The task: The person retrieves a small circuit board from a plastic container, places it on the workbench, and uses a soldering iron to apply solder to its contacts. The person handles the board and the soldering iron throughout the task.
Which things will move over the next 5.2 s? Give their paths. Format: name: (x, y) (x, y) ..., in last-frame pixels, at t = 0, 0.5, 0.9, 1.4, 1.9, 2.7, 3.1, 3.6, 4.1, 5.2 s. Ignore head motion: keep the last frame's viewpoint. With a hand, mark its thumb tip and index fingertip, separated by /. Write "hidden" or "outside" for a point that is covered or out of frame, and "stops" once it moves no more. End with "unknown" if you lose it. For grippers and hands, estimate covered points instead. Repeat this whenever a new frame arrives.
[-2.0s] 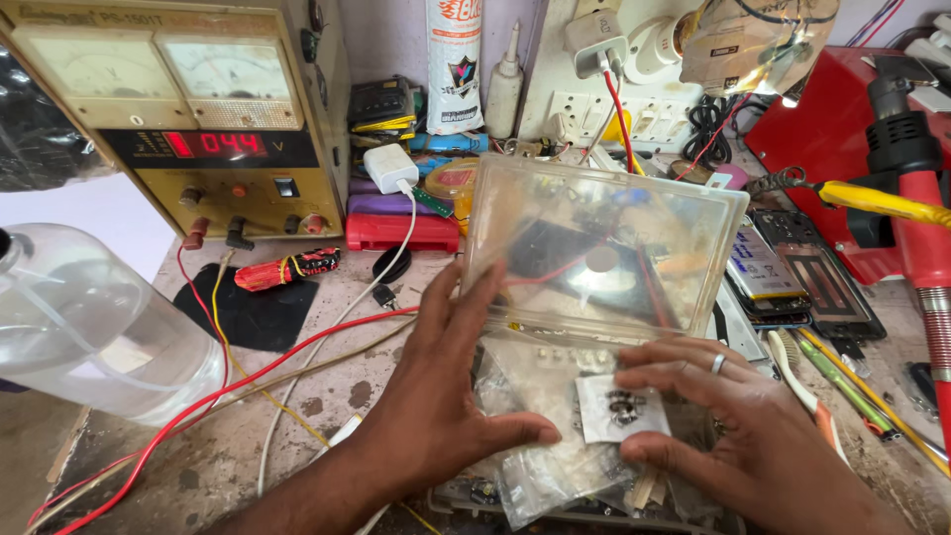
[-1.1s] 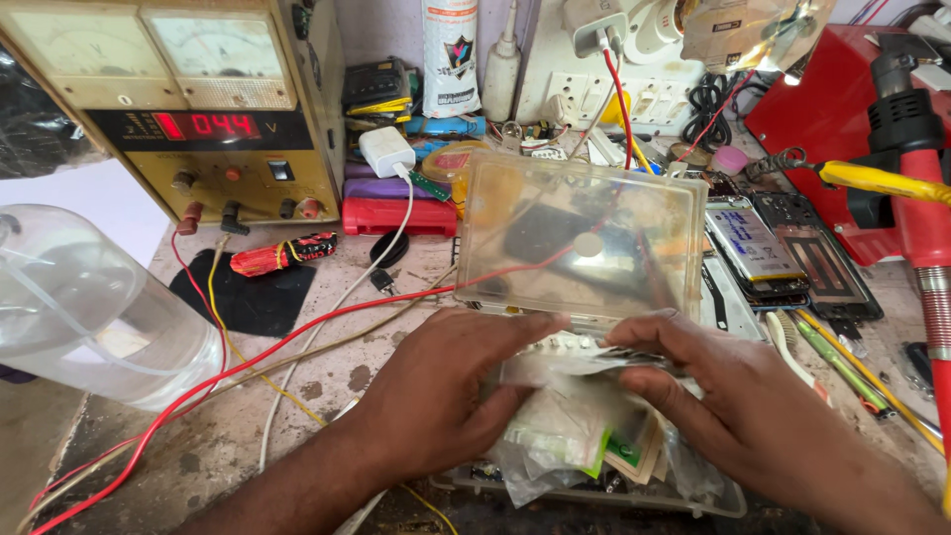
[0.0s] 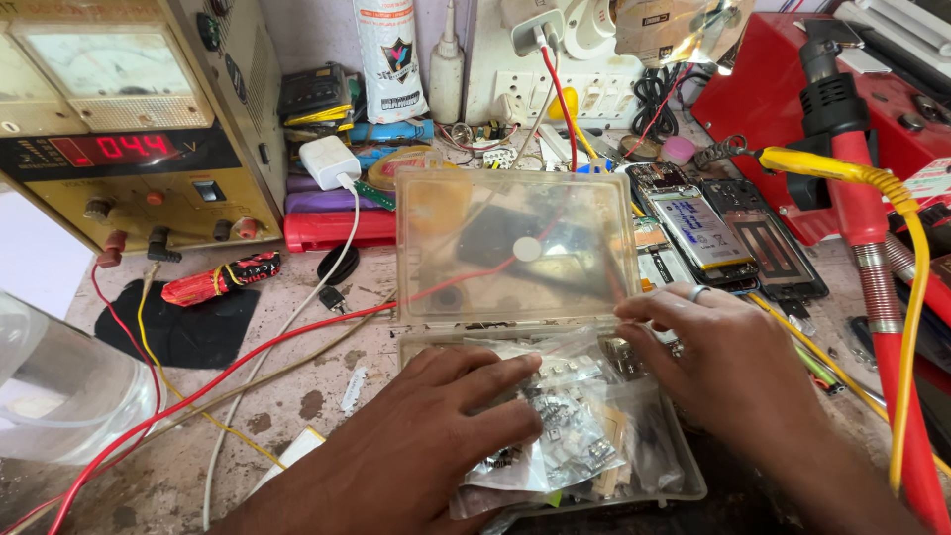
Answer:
bunch of small plastic parts packets: (553, 428) (557, 423) (559, 423) (547, 421) (549, 417) (520, 409) (532, 390) (545, 378) (550, 386) (559, 374)
left hand: (490, 513)/(527, 433) (478, 510)/(532, 430) (471, 485)/(533, 434) (511, 484)/(514, 451) (487, 472)/(512, 416) (503, 389)/(507, 355) (504, 472)/(514, 363) (489, 410)/(516, 347) (487, 421)/(529, 349) (494, 412)/(525, 341)
right hand: (624, 335)/(629, 317) (666, 340)/(681, 319) (664, 402)/(657, 370) (560, 434)/(544, 373) (594, 423)/(581, 360) (565, 488)/(564, 436) (585, 407)/(593, 377) (611, 469)/(600, 413) (636, 481)/(589, 436) (661, 454)/(624, 431)

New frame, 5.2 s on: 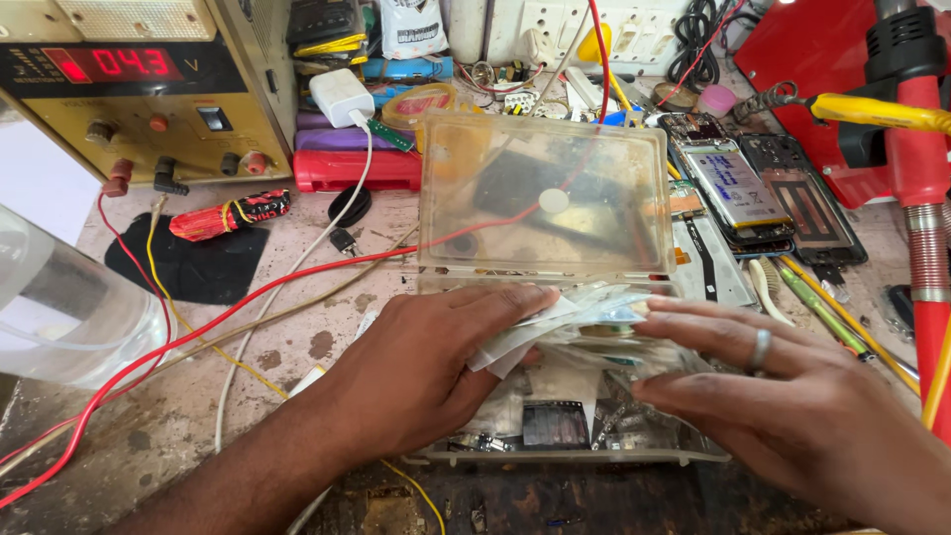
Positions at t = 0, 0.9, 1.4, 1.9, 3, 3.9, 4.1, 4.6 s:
bunch of small plastic parts packets: (582, 324) (586, 307) (592, 317) (590, 404) outside stops
clear strip of connectors: hidden (646, 381) (647, 396) (829, 321) (824, 404) (795, 414) (791, 414) (797, 409)
left hand: (510, 361)/(547, 288) (525, 339)/(541, 270) (525, 341)/(544, 269) (540, 485)/(582, 356) (802, 428)/(804, 395) (780, 429)/(770, 409) (772, 430)/(763, 410) (789, 448)/(776, 411)
right hand: (685, 413)/(649, 387) (673, 390)/(682, 358) (692, 393)/(714, 373) outside (763, 421)/(821, 343) (740, 426)/(799, 365) (742, 428)/(792, 364) (757, 429)/(794, 348)

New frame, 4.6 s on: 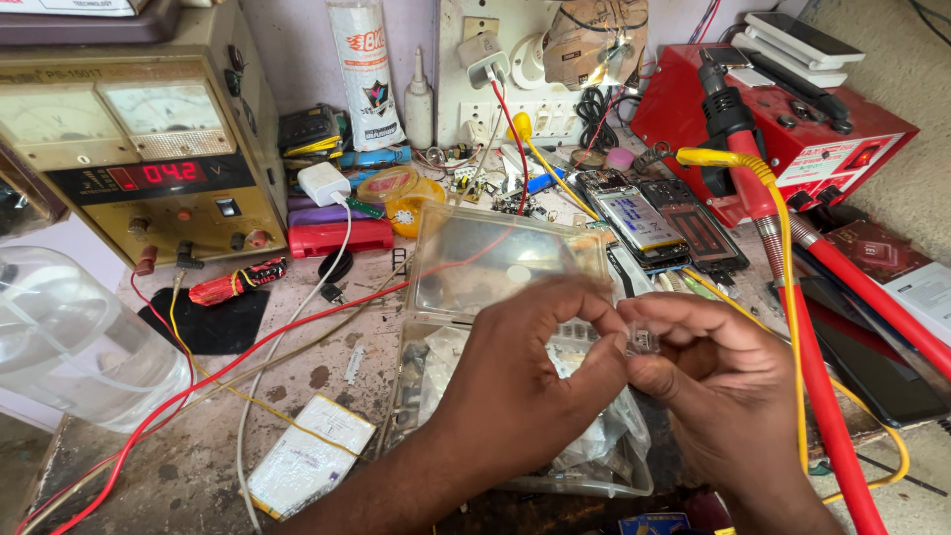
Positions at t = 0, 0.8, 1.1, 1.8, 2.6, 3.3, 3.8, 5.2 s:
clear plastic hinged container: (516, 342) (516, 342) (516, 342) (516, 342) (510, 328) (536, 364) (604, 310) hidden
clear strip of connectors: (640, 339) (594, 366) (592, 367) (586, 372) (507, 375) hidden hidden hidden
tiny silver charging connector: hidden (618, 334) hidden hidden hidden hidden (629, 399) (629, 399)
left hand: (619, 350)/(610, 330) (583, 339)/(582, 322) (577, 323)/(589, 310) (575, 380)/(615, 320) (417, 227)/(419, 230) (452, 363)/(396, 280) (500, 285)/(508, 231) unknown
right hand: (632, 366)/(644, 307) (646, 338)/(622, 300) (687, 403)/(674, 382) (630, 402)/(621, 366) (570, 445)/(579, 341) (589, 454)/(660, 366) (699, 399)/(747, 325) unknown

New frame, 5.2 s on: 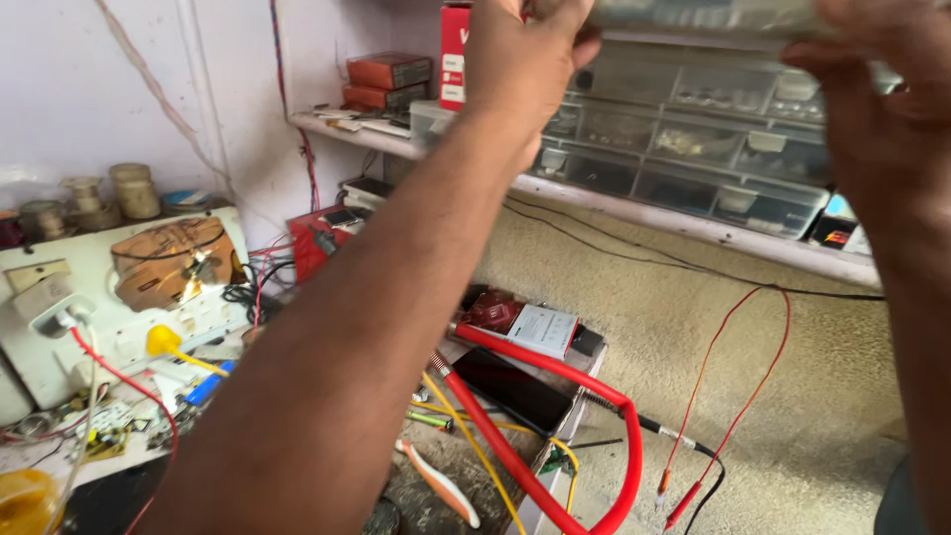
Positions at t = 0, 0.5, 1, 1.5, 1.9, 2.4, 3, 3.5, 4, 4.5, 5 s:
tiny silver charging connector: outside outside outside outside outside outside (391, 525) (391, 526) outside outside outside

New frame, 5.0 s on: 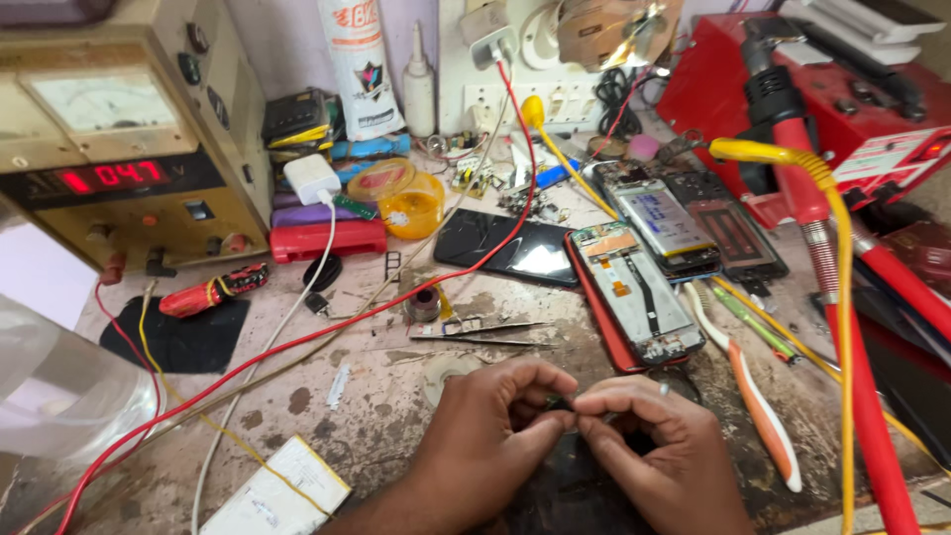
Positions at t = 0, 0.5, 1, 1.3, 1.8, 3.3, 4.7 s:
tiny silver charging connector: (574, 412) (578, 420) (577, 416) (577, 415) (582, 397) (560, 367) (558, 366)
small green circuit board: (559, 403) (557, 404) (555, 399) (555, 398) (558, 381) (531, 348) (531, 348)
opened phone chassis with silver plate: (633, 293) (633, 293) (648, 272) (637, 270) (629, 281) (577, 325) (579, 337)
red phone back cover: (605, 312) (605, 312) (605, 312) (605, 312) (605, 312) (620, 290) (602, 298)
left hand: (567, 420)/(570, 390) (566, 417)/(568, 395) (562, 415)/(573, 377) (564, 416)/(573, 381) (565, 401)/(576, 360) (543, 376)/(552, 335) (545, 370)/(555, 328)
right hand: (589, 427)/(585, 408) (645, 353)/(697, 293) (652, 331)/(695, 291) (681, 313)/(685, 281) (700, 327)/(688, 294) (660, 336)/(663, 307) (692, 302)/(664, 294)

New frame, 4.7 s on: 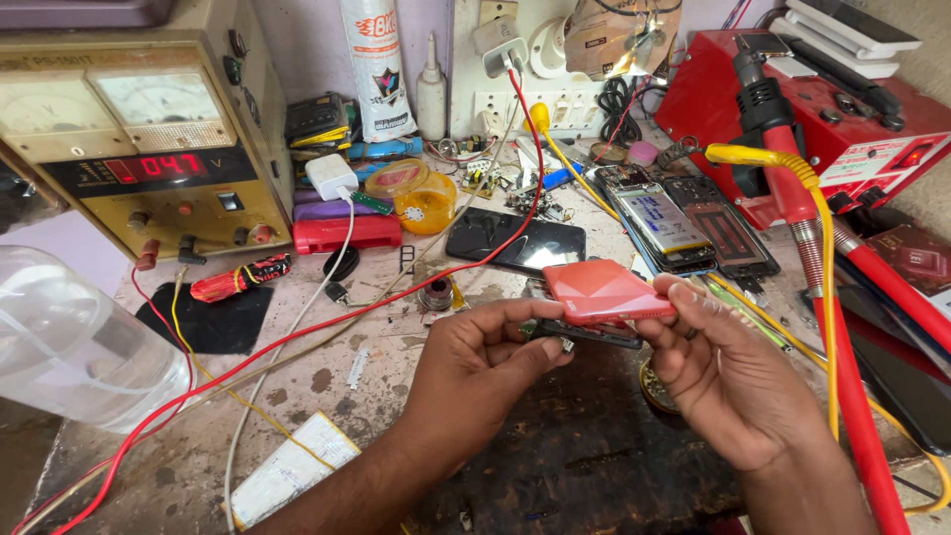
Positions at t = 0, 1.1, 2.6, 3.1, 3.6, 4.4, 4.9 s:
tiny silver charging connector: (566, 345) (561, 338) (566, 347) (566, 351) (567, 351) (577, 357) (629, 367)
small green circuit board: (541, 333) (535, 327) (540, 335) (542, 339) (542, 339) (556, 349) hidden
red phone back cover: (606, 291) (591, 307) (592, 299) (625, 235) (605, 237) stops
left hand: (553, 352)/(563, 314) (545, 343)/(545, 306) (553, 353)/(552, 314) (553, 354)/(551, 319) (553, 355)/(551, 318) (553, 348)/(553, 322) (542, 331)/(552, 331)
right hand: (690, 295)/(663, 288) (622, 364)/(634, 320) (653, 332)/(644, 307) (645, 288)/(648, 265) (669, 315)/(673, 306) (593, 368)/(588, 361) (645, 375)/(653, 362)

